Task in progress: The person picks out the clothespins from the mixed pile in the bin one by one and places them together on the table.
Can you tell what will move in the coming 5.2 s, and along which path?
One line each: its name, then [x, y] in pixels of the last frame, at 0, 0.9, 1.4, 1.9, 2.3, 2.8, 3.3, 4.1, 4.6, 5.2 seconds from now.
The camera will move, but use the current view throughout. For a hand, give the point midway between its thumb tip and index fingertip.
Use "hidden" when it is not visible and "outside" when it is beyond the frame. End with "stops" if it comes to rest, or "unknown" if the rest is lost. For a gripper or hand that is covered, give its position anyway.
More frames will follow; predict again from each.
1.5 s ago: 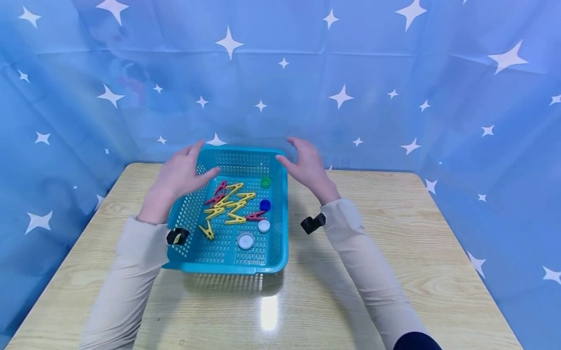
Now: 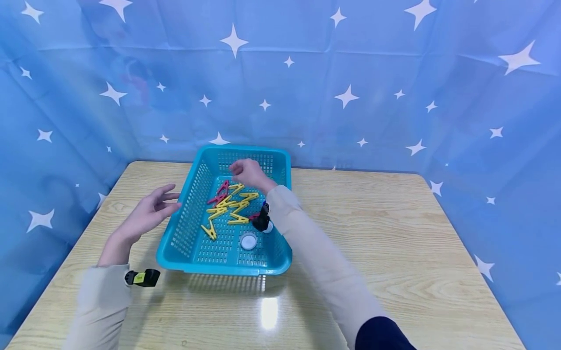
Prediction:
red clothespin: [224, 188] [224, 188] [221, 185] [221, 184] [221, 182] [228, 164] [244, 155] [287, 154] [315, 175] [323, 196]
right hand: [237, 174] [227, 190] [227, 189] [229, 190] [232, 188] [237, 168] [252, 157] [294, 159] [321, 180] [329, 200]

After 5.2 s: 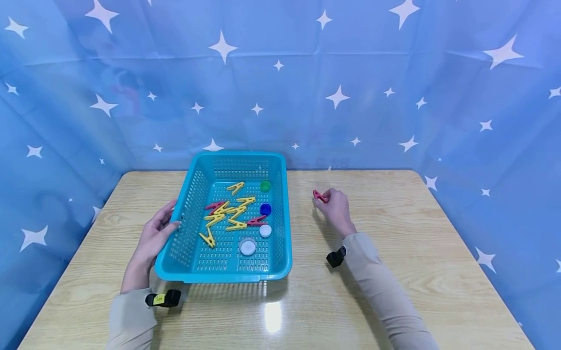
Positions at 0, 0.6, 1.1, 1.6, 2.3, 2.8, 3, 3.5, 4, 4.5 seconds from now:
right hand: [326, 201] [328, 212] [323, 213] [325, 194] [292, 168] [271, 161] [261, 159] [243, 170] [236, 184] [236, 190]

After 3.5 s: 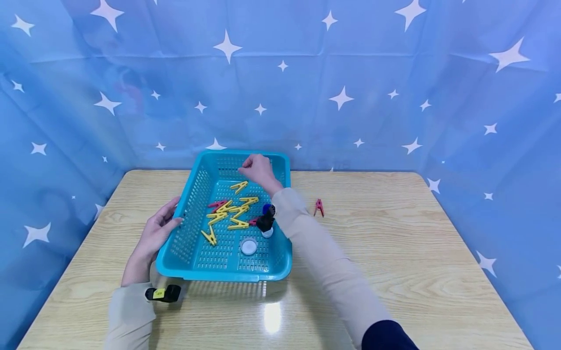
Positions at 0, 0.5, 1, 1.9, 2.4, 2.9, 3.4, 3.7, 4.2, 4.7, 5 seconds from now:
yellow clothespin: [239, 187] [239, 187] [240, 189] [241, 192] [237, 190] [237, 187] [237, 174] [239, 171] [248, 166] [260, 168] [276, 169]
right hand: [246, 170] [239, 184] [239, 190] [249, 189] [245, 192] [246, 192] [247, 180] [248, 177] [252, 172] [267, 170] [283, 171]

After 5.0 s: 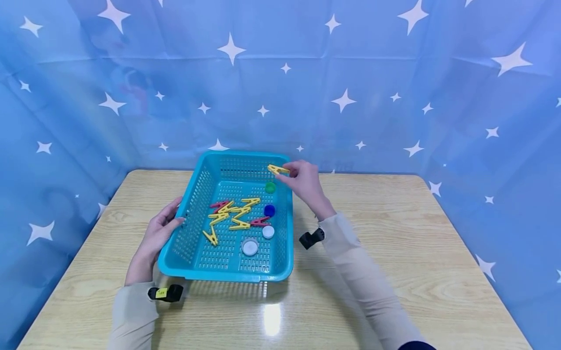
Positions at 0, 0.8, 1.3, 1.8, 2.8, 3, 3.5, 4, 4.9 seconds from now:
yellow clothespin: [278, 170] [322, 179] [337, 193] [343, 205] [339, 207] stops
right hand: [285, 172] [329, 182] [345, 196] [350, 208] [346, 217] [345, 216] [345, 213] [338, 188] [295, 168]

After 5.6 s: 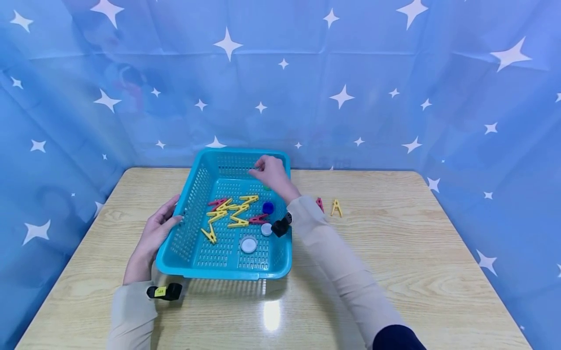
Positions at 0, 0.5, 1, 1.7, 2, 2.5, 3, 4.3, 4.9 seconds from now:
yellow clothespin: [224, 205] [224, 205] [224, 205] [224, 205] [224, 205] [227, 203] [228, 201] [227, 181] [237, 176]
right hand: [258, 170] [238, 183] [233, 191] [233, 202] [234, 206] [239, 204] [240, 203] [236, 182] [247, 179]

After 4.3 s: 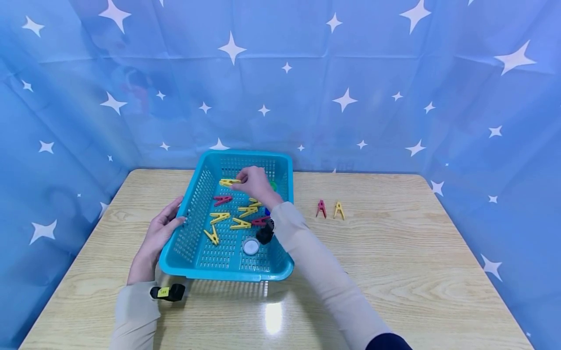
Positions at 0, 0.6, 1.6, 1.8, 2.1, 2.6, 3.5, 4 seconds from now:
yellow clothespin: [230, 183] [240, 178] [289, 172] [305, 174] [330, 182] [355, 195] [360, 208] [359, 209]
right hand: [239, 184] [250, 181] [300, 176] [315, 179] [340, 187] [364, 200] [371, 215] [368, 219]

